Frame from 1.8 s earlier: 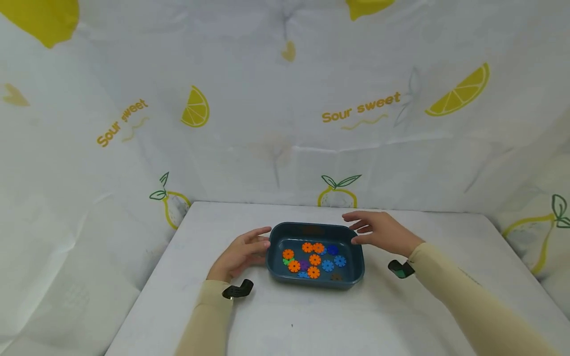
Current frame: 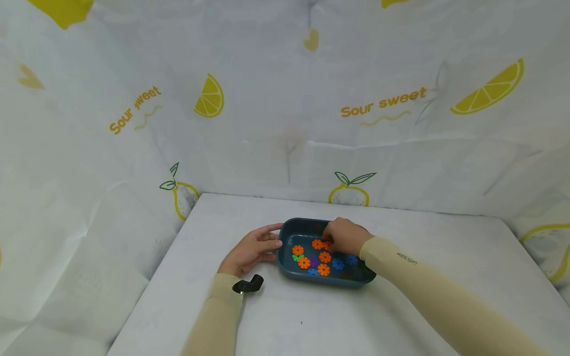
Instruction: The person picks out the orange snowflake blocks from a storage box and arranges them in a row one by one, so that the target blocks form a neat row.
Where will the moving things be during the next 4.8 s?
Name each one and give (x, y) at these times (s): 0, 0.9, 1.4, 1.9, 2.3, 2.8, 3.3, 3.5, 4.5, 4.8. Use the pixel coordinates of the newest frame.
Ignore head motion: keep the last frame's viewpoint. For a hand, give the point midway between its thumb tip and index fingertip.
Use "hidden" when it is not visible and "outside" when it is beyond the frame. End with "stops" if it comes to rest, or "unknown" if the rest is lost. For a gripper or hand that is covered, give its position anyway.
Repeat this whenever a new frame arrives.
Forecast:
orange snowflake block: (328, 245) (345, 235) (385, 234) (399, 249) (396, 254) (393, 256) (395, 257) stops
right hand: (333, 248) (350, 237) (390, 235) (406, 251) (401, 257) (400, 259) (400, 261) (400, 260) (371, 227) (338, 234)

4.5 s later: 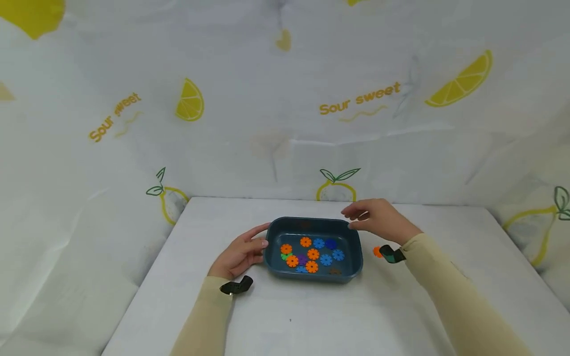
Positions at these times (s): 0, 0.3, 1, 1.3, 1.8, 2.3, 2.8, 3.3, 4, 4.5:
orange snowflake block: (313, 254) (313, 254) (313, 254) (312, 255) (311, 254) (314, 239) (335, 233) (367, 232) (394, 249) (394, 250)
right hand: (353, 222) (321, 230) (316, 256) (314, 257) (313, 256) (319, 243) (341, 236) (374, 234) (398, 252) (398, 253)

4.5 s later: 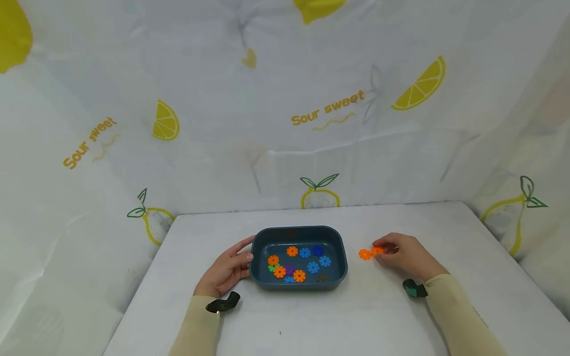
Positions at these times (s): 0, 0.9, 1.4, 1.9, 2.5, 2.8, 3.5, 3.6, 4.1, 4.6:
orange snowflake block: (299, 276) (299, 276) (299, 276) (299, 276) (299, 276) (299, 276) (299, 276) (299, 275) (298, 270) (303, 249)
right hand: (381, 253) (381, 254) (381, 254) (381, 252) (331, 231) (302, 253) (301, 279) (301, 279) (299, 275) (306, 253)

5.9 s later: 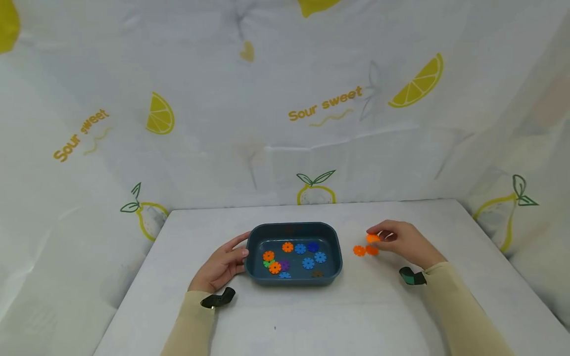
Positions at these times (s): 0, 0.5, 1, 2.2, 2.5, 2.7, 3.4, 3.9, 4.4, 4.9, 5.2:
orange snowflake block: (372, 238) (385, 243) (385, 245) stops
right hand: (377, 241) (389, 245) (389, 247) (388, 250) (388, 250) (388, 250) (390, 247) (336, 225) (294, 241) (290, 248) (289, 250)

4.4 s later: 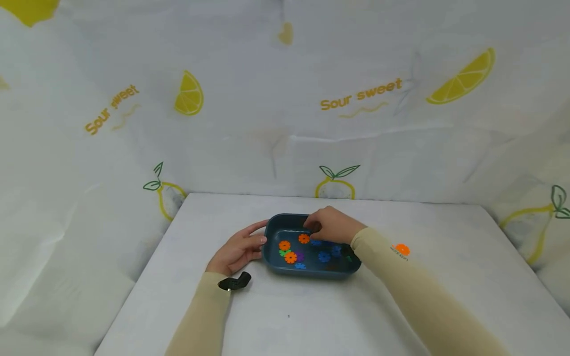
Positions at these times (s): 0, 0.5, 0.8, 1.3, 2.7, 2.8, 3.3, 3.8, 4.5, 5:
orange snowflake block: (304, 238) (304, 238) (303, 240) (302, 241) (380, 228) (388, 230) (412, 240) (419, 248) stops
right hand: (313, 235) (308, 241) (308, 243) (307, 246) (388, 230) (395, 231) (419, 242) (425, 250) stops

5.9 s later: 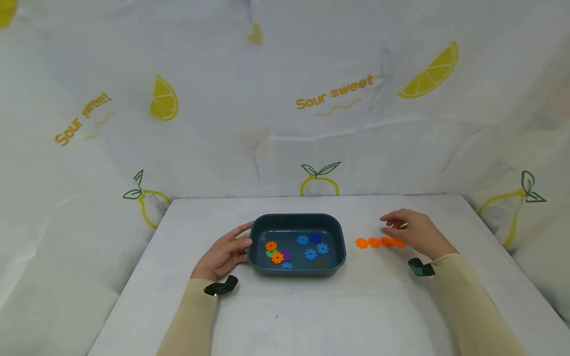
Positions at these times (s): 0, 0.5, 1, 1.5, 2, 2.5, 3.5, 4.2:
orange snowflake block: (277, 258) (277, 258) (277, 258) (276, 257) (276, 257) (286, 241) (353, 225) (399, 234)
right hand: (388, 228) (311, 223) (280, 256) (277, 260) (277, 260) (288, 244) (359, 227) (403, 236)

